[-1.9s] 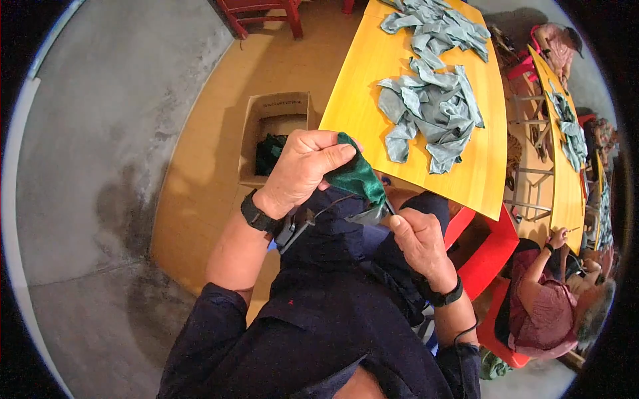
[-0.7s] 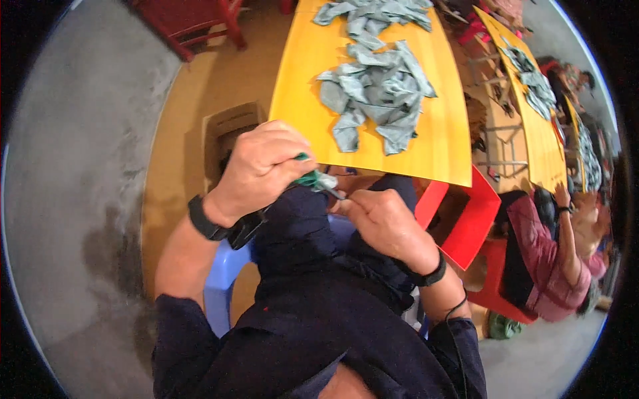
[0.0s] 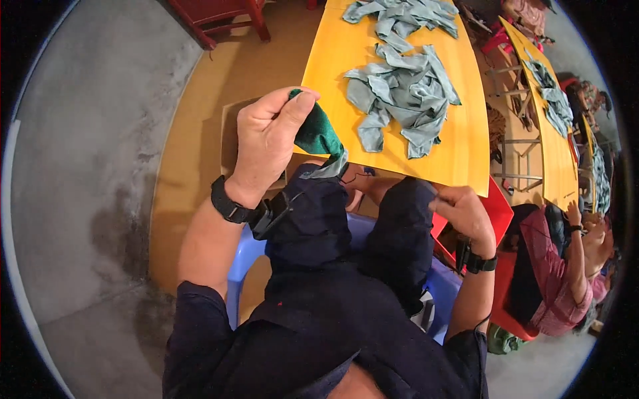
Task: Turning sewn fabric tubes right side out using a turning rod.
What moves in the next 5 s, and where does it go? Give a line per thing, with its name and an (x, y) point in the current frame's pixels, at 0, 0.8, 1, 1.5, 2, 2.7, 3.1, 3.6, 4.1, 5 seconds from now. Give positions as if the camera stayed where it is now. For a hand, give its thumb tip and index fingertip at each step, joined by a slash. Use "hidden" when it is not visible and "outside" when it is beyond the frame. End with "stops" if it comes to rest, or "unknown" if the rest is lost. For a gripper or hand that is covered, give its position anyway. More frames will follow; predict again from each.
green velvet fabric tube with grey reverse: (321, 138) (357, 145) (349, 147) (347, 139) (340, 142) (338, 145) (336, 143) (336, 147) (335, 145) (340, 141)
thin black turning rod: (372, 156) (380, 128) (373, 128) (356, 131) (351, 127) (347, 125) (347, 125) (339, 124) (333, 125) (331, 122)
left hand: (308, 97)/(316, 99) (347, 165)/(351, 169) (336, 163)/(337, 168) (333, 160)/(345, 157) (329, 164)/(334, 162) (328, 164)/(329, 166) (323, 159)/(325, 162) (324, 164)/(331, 167) stops
right hand: (429, 214)/(439, 217) (363, 148)/(368, 153) (363, 156)/(368, 158) (346, 159)/(346, 162) (340, 161)/(339, 165) (336, 162)/(336, 166) (333, 163)/(337, 165) (333, 166)/(338, 169) (332, 161)/(330, 163) (337, 160)/(341, 163)

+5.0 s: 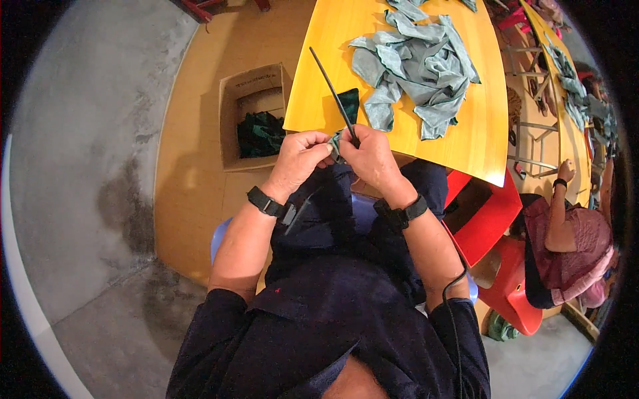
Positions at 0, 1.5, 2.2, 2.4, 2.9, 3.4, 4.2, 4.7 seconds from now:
green velvet fabric tube with grey reverse: (344, 120) (348, 117) (343, 110) (346, 111) (348, 106) (351, 109) (351, 107) (347, 137)
thin black turning rod: (334, 98) (323, 107) (338, 104) (351, 102) (380, 153) (383, 170) (359, 177) (350, 197)
left hand: (329, 145)/(333, 146) (333, 144)/(333, 143) (348, 131)/(346, 129) (351, 136)/(350, 134) (355, 133)/(353, 128) (355, 140)/(357, 134) (350, 124)/(362, 135) (349, 154)/(358, 165)
right hand: (341, 141)/(347, 144) (342, 144)/(348, 145) (361, 136)/(365, 130) (366, 139)/(369, 137) (397, 180)/(399, 183) (401, 196)/(405, 203) (357, 202)/(357, 215) (348, 228)/(350, 240)

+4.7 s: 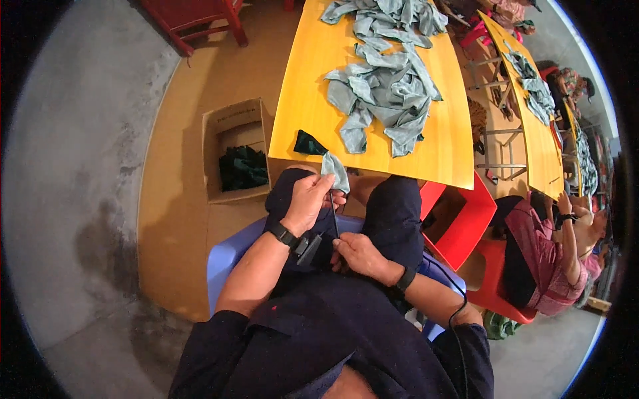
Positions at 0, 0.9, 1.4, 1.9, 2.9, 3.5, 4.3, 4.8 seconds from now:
green velvet fabric tube with grey reverse: (327, 160) (340, 170) (341, 170) (346, 169) (344, 180) (343, 173) (337, 182) (343, 179)
thin black turning rod: (333, 214) (339, 224) (340, 219) (340, 223) (345, 232) (344, 228) (339, 231) (343, 234)
left hand: (330, 174)/(338, 184) (338, 191)/(345, 196) (343, 175)/(348, 185) (343, 189)/(346, 194) (348, 204)/(353, 210) (342, 176)/(352, 183) (345, 195)/(349, 198) (349, 198)/(355, 202)
right hand: (335, 242)/(337, 254) (344, 187)/(340, 192) (354, 180)/(353, 190) (355, 174)/(346, 178) (347, 191)/(345, 193) (340, 197)/(347, 204) (356, 192)/(357, 201) (346, 188)/(345, 191)

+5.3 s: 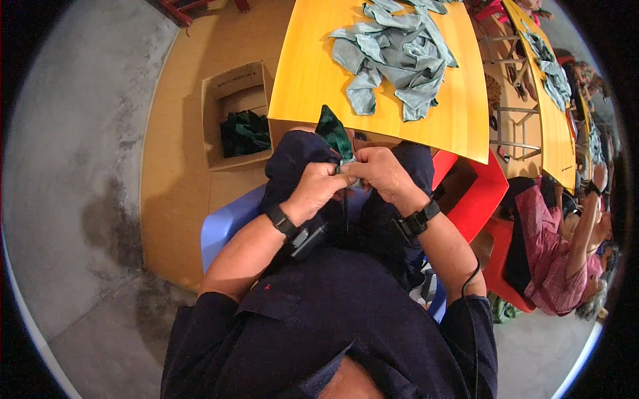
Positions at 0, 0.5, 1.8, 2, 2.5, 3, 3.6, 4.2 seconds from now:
green velvet fabric tube with grey reverse: (338, 142) (342, 136) (353, 168) (339, 139) (324, 89) (332, 117) (311, 128) (342, 134)
thin black turning rod: (345, 207) (350, 204) (346, 216) (340, 199) (347, 157) (351, 153) (356, 184) (372, 159)
left hand: (350, 179)/(352, 178) (354, 153)/(356, 167) (352, 187)/(348, 201) (340, 158)/(347, 167) (323, 76)/(348, 94) (355, 132)/(369, 149) (328, 188)/(346, 159) (342, 182)/(343, 182)
right hand: (345, 168)/(351, 174) (361, 159)/(367, 169) (351, 203)/(343, 214) (342, 227)/(338, 232) (357, 188)/(358, 196) (357, 165)/(352, 170) (376, 194)/(368, 225) (383, 168)/(373, 191)

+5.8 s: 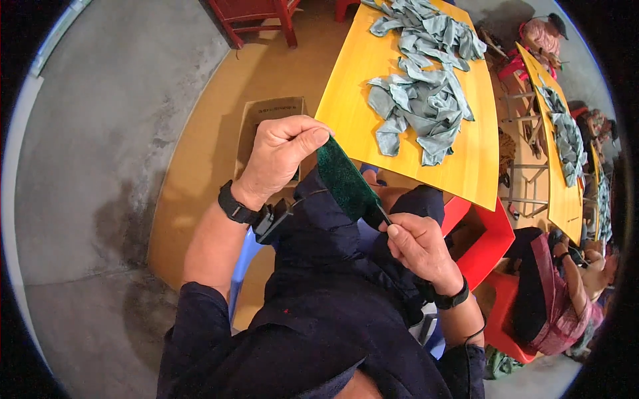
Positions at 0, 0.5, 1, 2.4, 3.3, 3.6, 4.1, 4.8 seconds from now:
green velvet fabric tube with grey reverse: (347, 184) (344, 184) (355, 191) (351, 161) (339, 162) (335, 161) (342, 154) (347, 151)
thin black turning rod: (380, 210) (380, 213) (383, 211) (377, 189) (362, 178) (365, 186) (365, 182) (373, 175)
left hand: (324, 136)/(329, 138) (328, 147)/(330, 147) (336, 192)/(339, 182) (331, 152)/(336, 160) (334, 162)/(329, 175) (323, 154)/(326, 158) (318, 134)/(326, 133) (331, 138)/(340, 130)
right hand: (391, 227)/(383, 234) (392, 230)/(382, 237) (394, 226)/(391, 223) (384, 200)/(390, 200) (370, 190)/(375, 192) (374, 194)/(381, 196) (371, 192)/(378, 193) (379, 185)/(386, 188)

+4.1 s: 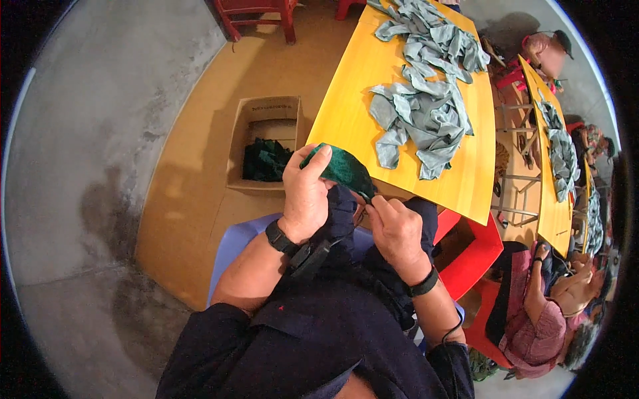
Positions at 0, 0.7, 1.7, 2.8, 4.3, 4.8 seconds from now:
green velvet fabric tube with grey reverse: (344, 170) (350, 167) (339, 156) (353, 161) (345, 190) (344, 180)
thin black turning rod: (365, 199) (374, 192) (354, 184) (372, 184) (374, 207) (368, 205)
left hand: (321, 147)/(329, 146) (335, 153)/(344, 144) (330, 151)/(339, 154) (343, 173)/(340, 133) (339, 160)/(342, 153) (342, 148)/(350, 147)
right hand: (371, 209)/(378, 211) (380, 203)/(387, 206) (358, 190)/(359, 195) (377, 193)/(378, 194) (375, 219)/(375, 223) (374, 212)/(366, 222)

